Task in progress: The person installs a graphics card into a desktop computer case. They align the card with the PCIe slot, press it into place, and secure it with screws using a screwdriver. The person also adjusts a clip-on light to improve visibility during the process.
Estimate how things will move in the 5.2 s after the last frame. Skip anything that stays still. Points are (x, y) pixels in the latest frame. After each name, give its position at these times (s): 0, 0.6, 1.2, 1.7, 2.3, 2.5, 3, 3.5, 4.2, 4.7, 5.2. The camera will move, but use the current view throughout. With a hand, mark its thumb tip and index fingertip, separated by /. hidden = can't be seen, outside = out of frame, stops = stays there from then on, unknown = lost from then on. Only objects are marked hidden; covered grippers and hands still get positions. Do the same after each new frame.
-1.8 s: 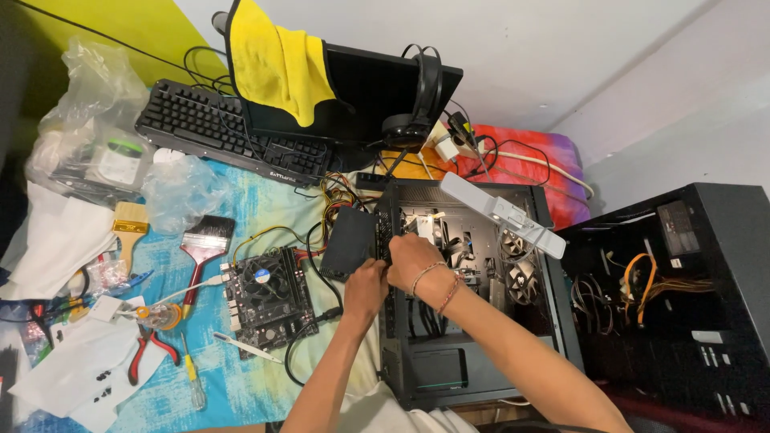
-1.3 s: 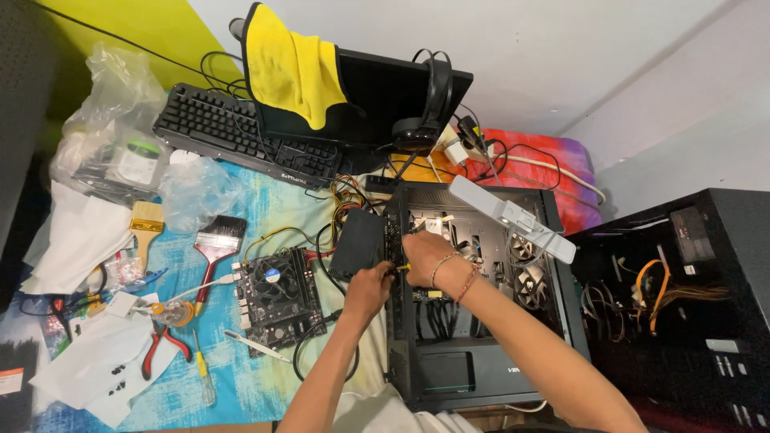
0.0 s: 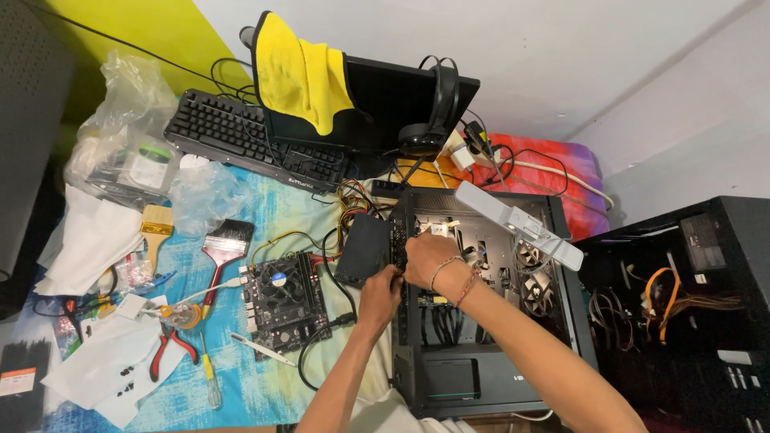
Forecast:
right hand: (416, 267)/(425, 268) (406, 255)/(423, 251) (408, 270)/(425, 246) (411, 264)/(424, 242) (406, 262)/(435, 253) (415, 262)/(431, 256) (416, 261)/(425, 246) stops

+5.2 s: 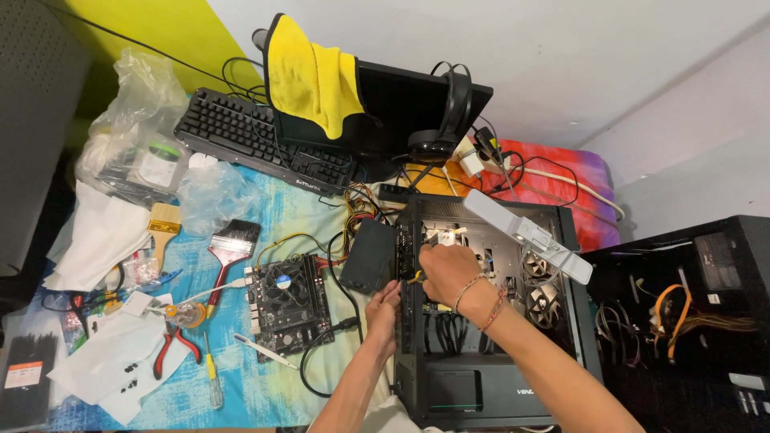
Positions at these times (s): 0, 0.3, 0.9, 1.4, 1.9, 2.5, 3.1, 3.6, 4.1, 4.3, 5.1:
yellow and black screwdriver: (421, 275) (419, 278) (420, 278) (419, 279) (415, 281) (422, 273) (432, 287) (431, 304) (373, 310) (333, 322) (238, 355)
left hand: (397, 298)/(395, 284) (396, 298)/(395, 284) (396, 298)/(393, 285) (397, 299)/(393, 285) (397, 298)/(394, 284) (398, 297)/(395, 285) (401, 296)/(395, 288) (401, 299)/(397, 292) (364, 326)/(373, 317) (315, 340)/(325, 323) (212, 388)/(207, 365)
right hand: (431, 278)/(432, 255) (420, 275)/(436, 275) (423, 282)/(436, 276) (427, 280)/(433, 267) (422, 278)/(429, 277) (428, 276)/(438, 279) (438, 288)/(458, 303) (442, 305)/(449, 325) (368, 338)/(369, 334) (323, 359)/(326, 347) (226, 394)/(234, 374)

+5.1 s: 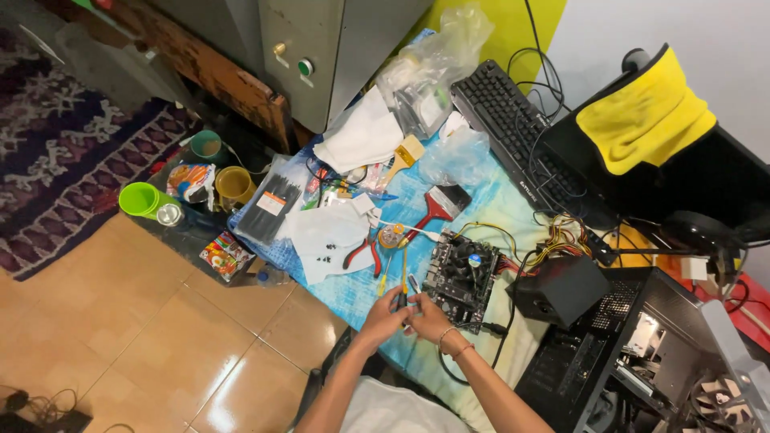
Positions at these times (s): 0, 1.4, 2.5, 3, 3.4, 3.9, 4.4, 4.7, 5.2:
small orange translucent bottle: (390, 236) (390, 236) (388, 236) (393, 226) (408, 194) (412, 188) stops
left hand: (412, 309)/(402, 286) (402, 279)/(387, 257) (393, 240)/(381, 224) (407, 230)/(388, 211) (420, 202)/(410, 179) (410, 217)/(401, 194) (456, 262)/(457, 256) (556, 347)/(574, 323) (610, 362)/(621, 335)
right hand: (401, 317)/(405, 305) (429, 310)/(425, 304) (435, 306)/(431, 300) (442, 300)/(439, 295) (436, 259)/(433, 253) (450, 268)/(443, 271) (469, 279)/(459, 284) (522, 291)/(484, 287) (709, 407)/(635, 372)

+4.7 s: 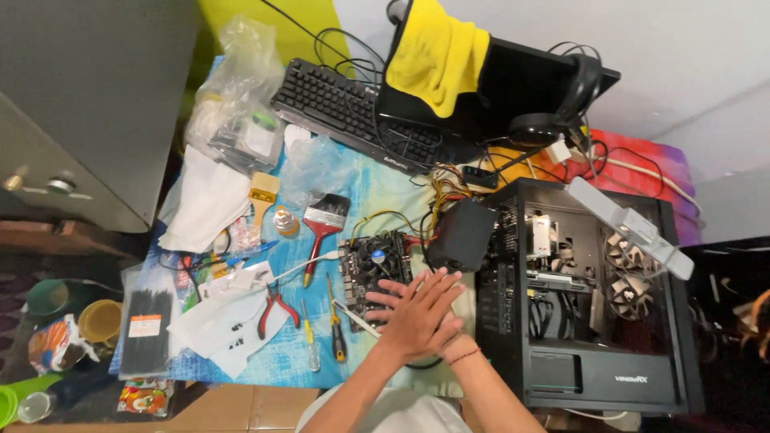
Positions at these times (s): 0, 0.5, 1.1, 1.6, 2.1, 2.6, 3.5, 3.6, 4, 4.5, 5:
grey clip-on light bar: (630, 226) (630, 226) (630, 226) (630, 226) (630, 226) (630, 226) (630, 226) (630, 226) (630, 226) (630, 225) (610, 227)
left hand: (460, 320)/(466, 286) (513, 298)/(513, 267) (602, 297)/(596, 290) (581, 297)/(572, 287) (571, 298)/(559, 282) (567, 299)/(563, 286) (628, 301)/(619, 279) (694, 330)/(692, 298) (649, 310)/(634, 275) (667, 316)/(639, 287) (664, 301)/(638, 276)
right hand: (421, 273)/(393, 284) (596, 296)/(531, 300) (636, 302)/(636, 282) (688, 261)/(697, 251) (687, 256)/(673, 266) (598, 309)/(588, 282) (626, 301)/(591, 288) (638, 297)/(595, 285) (700, 301)/(637, 284) (680, 245)/(685, 223) (641, 246)/(650, 217)

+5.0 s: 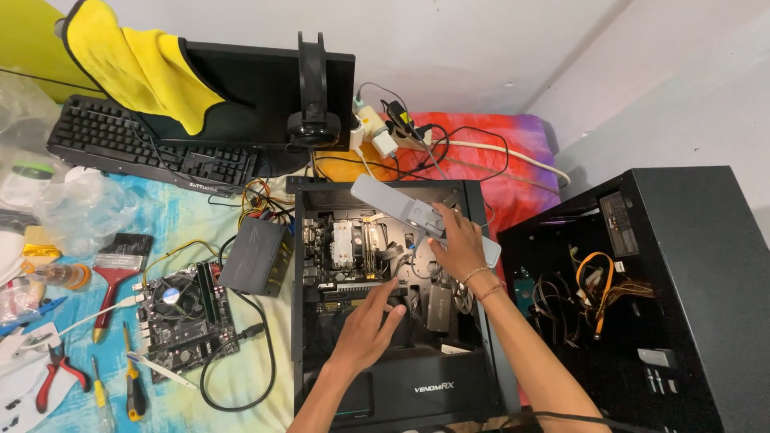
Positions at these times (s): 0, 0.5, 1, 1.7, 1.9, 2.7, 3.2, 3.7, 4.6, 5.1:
grey clip-on light bar: (426, 219) (425, 221) (426, 220) (426, 227) (426, 247) (414, 298) (406, 288) (400, 288) stops
left hand: (402, 306)/(399, 278) (404, 319)/(403, 292) (403, 317)/(402, 293) (402, 314)/(402, 290) (384, 286)/(381, 266) (413, 314)/(415, 296) (406, 312)/(403, 285) (402, 314)/(394, 283) stops
right hand: (430, 239)/(434, 206) (425, 237)/(433, 207) (426, 236)/(433, 206) (445, 252)/(447, 221) (456, 264)/(449, 234) (458, 283)/(438, 255) (445, 290)/(439, 269) (430, 302)/(425, 278) stops

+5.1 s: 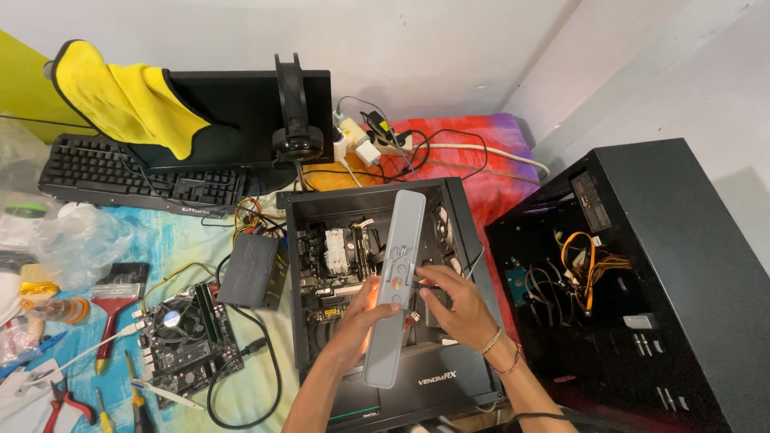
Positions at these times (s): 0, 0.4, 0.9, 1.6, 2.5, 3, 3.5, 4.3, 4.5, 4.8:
grey clip-on light bar: (396, 286) (397, 282) (415, 271) (435, 277) (549, 244) (630, 216) (628, 205) (608, 192) (631, 184) (644, 181)
left hand: (399, 304)/(389, 282) (410, 307)/(395, 277) (420, 290)/(415, 275) (463, 298)/(453, 258) (573, 281)/(567, 239) (609, 247)/(629, 230) (604, 213)/(608, 200) (588, 227)/(592, 215) (611, 221)/(610, 199) (618, 211)/(604, 195)
right hand: (423, 292)/(416, 270) (424, 288)/(419, 266) (443, 288)/(442, 265) (482, 302)/(483, 260) (553, 298)/(547, 255) (608, 270)/(618, 227) (607, 250)/(631, 223) (613, 260)/(583, 243) (638, 249)/(602, 228) (645, 255)/(600, 228)

